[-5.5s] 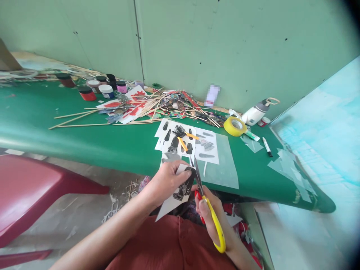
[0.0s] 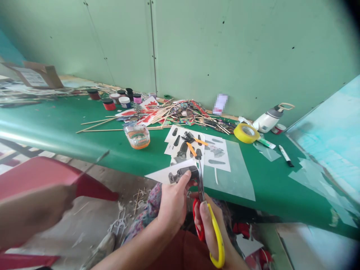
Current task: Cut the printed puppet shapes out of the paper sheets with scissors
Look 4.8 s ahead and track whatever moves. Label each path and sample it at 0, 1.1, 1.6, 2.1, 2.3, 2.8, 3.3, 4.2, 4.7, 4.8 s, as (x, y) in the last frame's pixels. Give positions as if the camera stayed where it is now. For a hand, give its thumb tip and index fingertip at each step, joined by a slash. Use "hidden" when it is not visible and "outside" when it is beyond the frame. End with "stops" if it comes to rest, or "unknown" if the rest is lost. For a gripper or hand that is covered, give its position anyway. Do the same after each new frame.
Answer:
scissors with red and yellow handles: (204, 205) (205, 206) (206, 207) (206, 207) (206, 207) (207, 209) stops
left hand: (192, 171)/(187, 165) (192, 171)/(188, 166) (190, 171)/(185, 166) (189, 173)/(185, 168) (191, 175)/(187, 171) (192, 176)/(186, 167) (191, 175)/(187, 170) (193, 176)/(191, 171) stops

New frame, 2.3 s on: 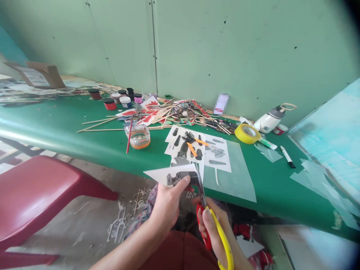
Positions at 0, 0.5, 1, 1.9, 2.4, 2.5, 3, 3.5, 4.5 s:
scissors with red and yellow handles: (206, 208) (207, 210) (208, 211) (209, 211) (210, 211) (210, 211) (210, 211) stops
paper piece with a dark printed puppet shape: (177, 175) (176, 176) (176, 174) (177, 173) (178, 172) (178, 172) (179, 171) (180, 171) (182, 169)
left hand: (191, 175)/(187, 171) (192, 176)/(186, 167) (191, 176)/(187, 170) (193, 177)/(191, 172) (192, 177)/(191, 172) (192, 177)/(190, 172) (192, 178)/(193, 173) stops
right hand: (202, 208)/(194, 208) (202, 207)/(195, 211) (203, 208)/(195, 213) (206, 207)/(195, 210) (206, 207)/(195, 212) (206, 208)/(195, 212) (207, 211)/(195, 206) stops

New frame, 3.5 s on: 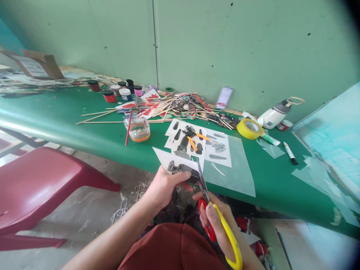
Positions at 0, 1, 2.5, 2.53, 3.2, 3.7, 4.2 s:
scissors with red and yellow handles: (209, 205) (211, 205) (202, 208) stops
left hand: (193, 172)/(194, 167) (191, 171)/(193, 167) (190, 174)/(189, 179) (190, 174)/(189, 179) (190, 176)/(188, 184) stops
right hand: (206, 202)/(194, 202) (207, 203)/(196, 205) (199, 206)/(188, 206) (199, 206)/(189, 207) (198, 210)/(189, 208) (199, 210)/(187, 205) (197, 210)/(186, 201)

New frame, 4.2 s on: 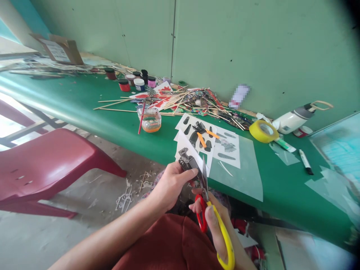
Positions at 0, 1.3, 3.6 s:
right hand: (206, 204)/(192, 194) (207, 205)/(195, 202) (205, 204)/(195, 204)

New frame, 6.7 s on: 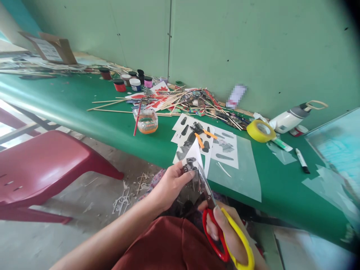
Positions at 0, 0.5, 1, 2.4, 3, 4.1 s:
scissors with red and yellow handles: (217, 210) (226, 220) (223, 211) (221, 205) (224, 204) (221, 203)
paper piece with a dark printed puppet shape: (192, 161) (204, 165) (207, 164) (210, 164) stops
left hand: (198, 171)/(198, 173) (202, 174)/(202, 180) (203, 174)/(198, 182) (206, 173)/(197, 182) stops
right hand: (212, 204)/(201, 212) (221, 217)/(209, 217) (217, 209)/(206, 204) (215, 209)/(205, 195) (218, 206)/(208, 198) (214, 207)/(207, 197)

